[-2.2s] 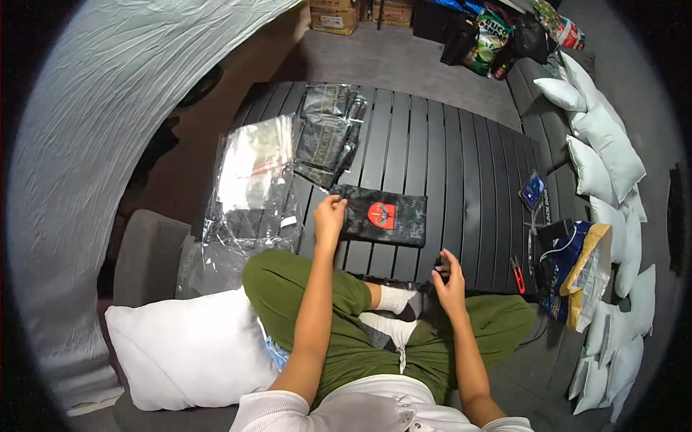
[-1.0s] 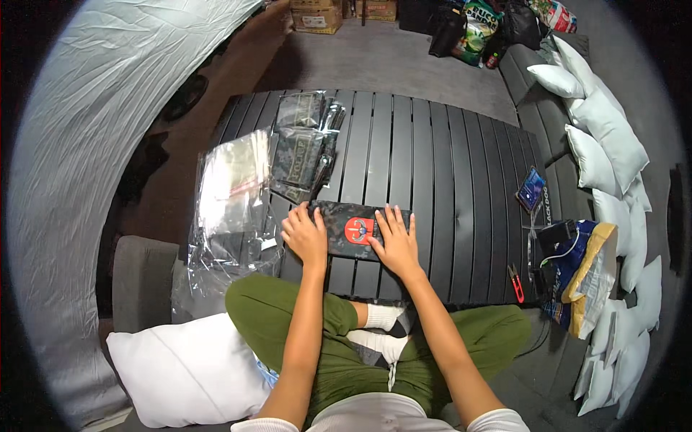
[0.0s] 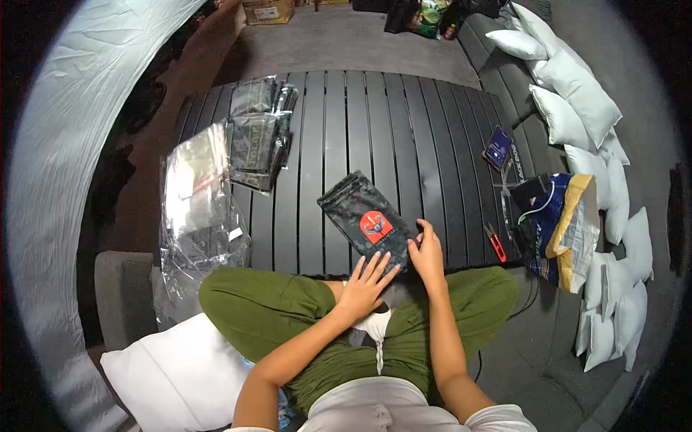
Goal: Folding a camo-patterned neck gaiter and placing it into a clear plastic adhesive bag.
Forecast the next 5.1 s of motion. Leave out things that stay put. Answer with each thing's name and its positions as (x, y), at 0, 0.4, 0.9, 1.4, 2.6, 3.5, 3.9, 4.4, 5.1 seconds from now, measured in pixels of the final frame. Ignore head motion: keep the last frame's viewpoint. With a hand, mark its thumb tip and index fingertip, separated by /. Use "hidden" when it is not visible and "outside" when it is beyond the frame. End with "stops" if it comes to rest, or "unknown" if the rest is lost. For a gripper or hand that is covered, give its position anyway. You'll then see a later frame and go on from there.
camo-patterned neck gaiter: (368, 221) (370, 232) (365, 228) (360, 219) (362, 219) (363, 221) (365, 225) (385, 230) (388, 217)
left hand: (385, 293)/(395, 265) (372, 284)/(382, 266) (359, 254)/(353, 246) (342, 207)/(337, 217) (359, 219)/(352, 197) (351, 246)/(356, 228) (340, 237)/(337, 224) (356, 210)/(354, 203) (360, 248)/(358, 241)
right hand: (411, 241)/(420, 222) (410, 285)/(414, 249) (388, 242)/(387, 237) (381, 198)/(385, 207) (364, 213)/(367, 189) (384, 241)/(375, 225) (389, 229)/(389, 220) (403, 203)/(406, 206) (407, 243)/(413, 250)

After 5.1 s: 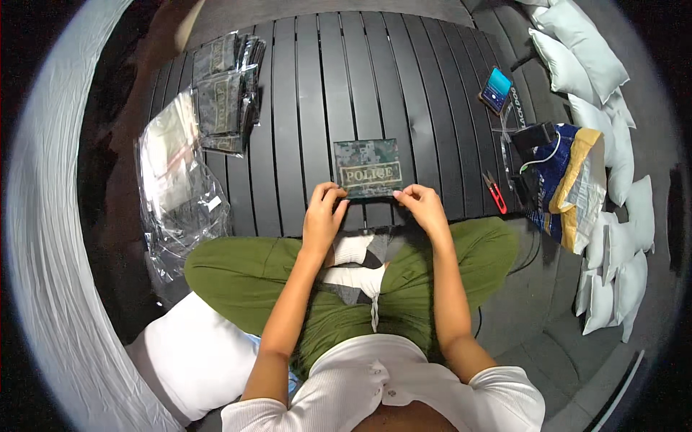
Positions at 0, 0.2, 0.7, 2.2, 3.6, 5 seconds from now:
clear plastic adhesive bag: hidden hidden hidden (170, 153) (183, 222) (349, 241)
left hand: (344, 202)/(340, 194) (341, 205)/(334, 197) (205, 200)/(191, 191) (178, 171)/(171, 176) (177, 228)/(172, 205) (354, 245)/(326, 212)
right hand: (395, 193)/(402, 200) (393, 198)/(405, 197) (378, 205)/(383, 203) (280, 206)/(279, 192) (334, 194)/(340, 172) (363, 257)/(369, 237)

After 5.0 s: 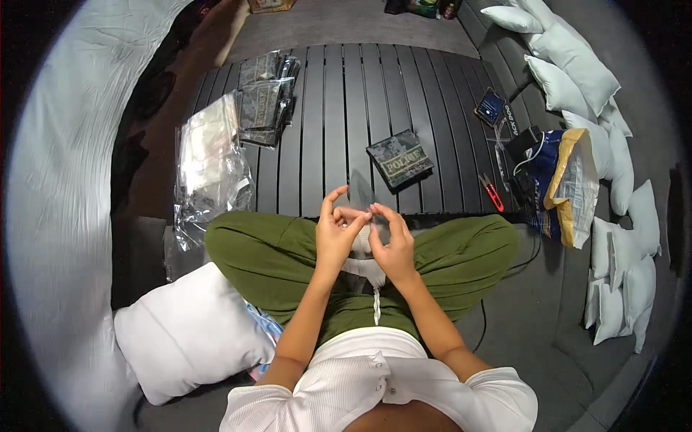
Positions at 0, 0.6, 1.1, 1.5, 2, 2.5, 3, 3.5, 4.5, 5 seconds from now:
clear plastic adhesive bag: (362, 212) (368, 225) (376, 201) (389, 207) (387, 206) (385, 222) (386, 253) (394, 243) stops
left hand: (366, 215)/(345, 187) (369, 223)/(369, 201) (374, 231)/(378, 215) (363, 220)/(343, 190) (328, 201)/(311, 177) (373, 215)/(372, 194) (375, 212)/(379, 215) (356, 229)/(363, 212) (395, 209)/(395, 194) (388, 202)/(386, 196)
right hand: (373, 229)/(379, 207) (376, 219)/(371, 204) (379, 224)/(378, 192) (376, 232)/(386, 189) (393, 217)/(404, 176) (398, 218)/(393, 193) (396, 217)/(399, 206) (420, 193)/(419, 198) (412, 199)/(410, 196) (406, 208)/(401, 203)

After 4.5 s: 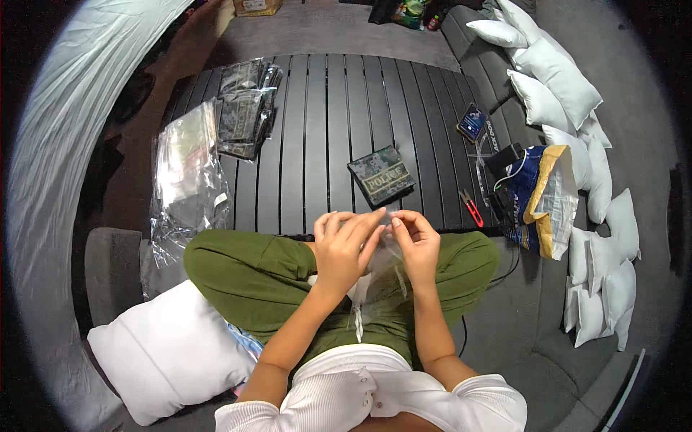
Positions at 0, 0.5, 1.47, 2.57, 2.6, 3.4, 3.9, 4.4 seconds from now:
clear plastic adhesive bag: (382, 262) (381, 263) (376, 254) (327, 200) (326, 198) (345, 130) (360, 131) (353, 138)
left hand: (380, 231)/(380, 216) (373, 224)/(372, 218) (349, 218)/(347, 209) (316, 205)/(309, 200) (315, 205)/(312, 200) (356, 150)/(349, 127) (371, 164)/(354, 141) (371, 162)/(356, 141)
right hand: (396, 220)/(394, 216) (391, 229)/(385, 224) (394, 205)/(391, 197) (347, 217)/(340, 204) (348, 217)/(340, 202) (405, 194)/(399, 194) (383, 177)/(383, 180) (387, 172)/(387, 173)

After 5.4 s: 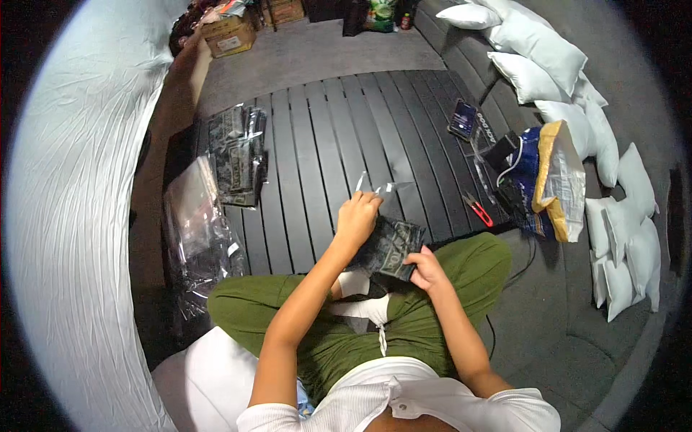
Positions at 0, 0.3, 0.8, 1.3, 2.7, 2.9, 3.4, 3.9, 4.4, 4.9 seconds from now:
camo-patterned neck gaiter: (391, 247) (398, 252) (417, 250) (427, 248) (404, 237) (392, 244) (379, 240) (376, 246) (356, 254) (355, 247)
clear plastic adhesive bag: (378, 208) (390, 205) (400, 215) (415, 229) (394, 229) (382, 230) (381, 233) (380, 240) (365, 245) (362, 242)
left hand: (372, 208)/(380, 201) (382, 210)/(385, 199) (389, 212)/(398, 197) (397, 227)/(415, 202) (408, 265)/(422, 235) (398, 263)/(404, 236) (391, 282)/(411, 251) (346, 272)/(317, 243) (332, 247)/(325, 220) (337, 248)/(349, 235)
right hand: (406, 260)/(399, 238) (402, 247)/(399, 243) (422, 248)/(416, 239) (438, 244)/(429, 234) (423, 240)/(413, 228) (409, 245)/(398, 236) (407, 243)/(396, 242) (402, 257)/(383, 235) (384, 260)/(366, 236) (377, 255)/(365, 235)

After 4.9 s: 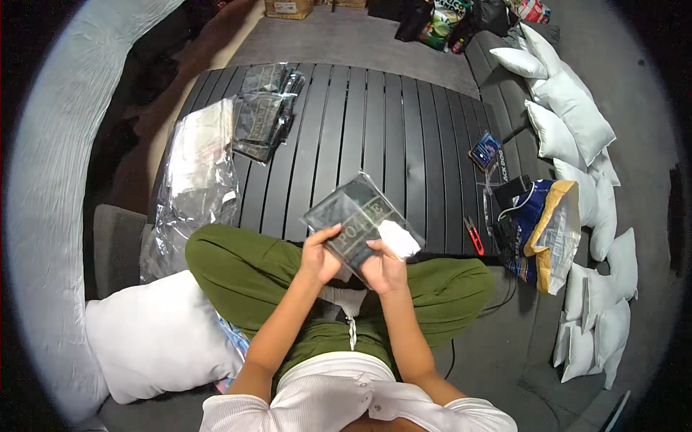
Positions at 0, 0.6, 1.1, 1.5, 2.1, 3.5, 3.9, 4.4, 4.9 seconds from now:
camo-patterned neck gaiter: (360, 225) (346, 256) (355, 274) (348, 277) (373, 266) (348, 215) (342, 218) stops
clear plastic adhesive bag: (361, 227) (347, 266) (354, 281) (348, 281) (374, 264) (349, 208) (342, 212) stops
left hand: (335, 225)/(349, 217) (323, 253)/(342, 244) (341, 282)/(342, 260) (333, 281)/(331, 258) (327, 268)/(346, 255) (325, 178)/(332, 177) (328, 177)/(335, 173) (335, 184)/(338, 179) (336, 182)/(339, 180)
right hand: (373, 243)/(366, 221) (390, 252)/(377, 247) (388, 289)/(386, 272) (390, 296)/(382, 279) (411, 250)/(404, 253) (371, 190)/(386, 175) (343, 180)/(343, 173) (338, 176)/(339, 170) (342, 171)/(345, 167)

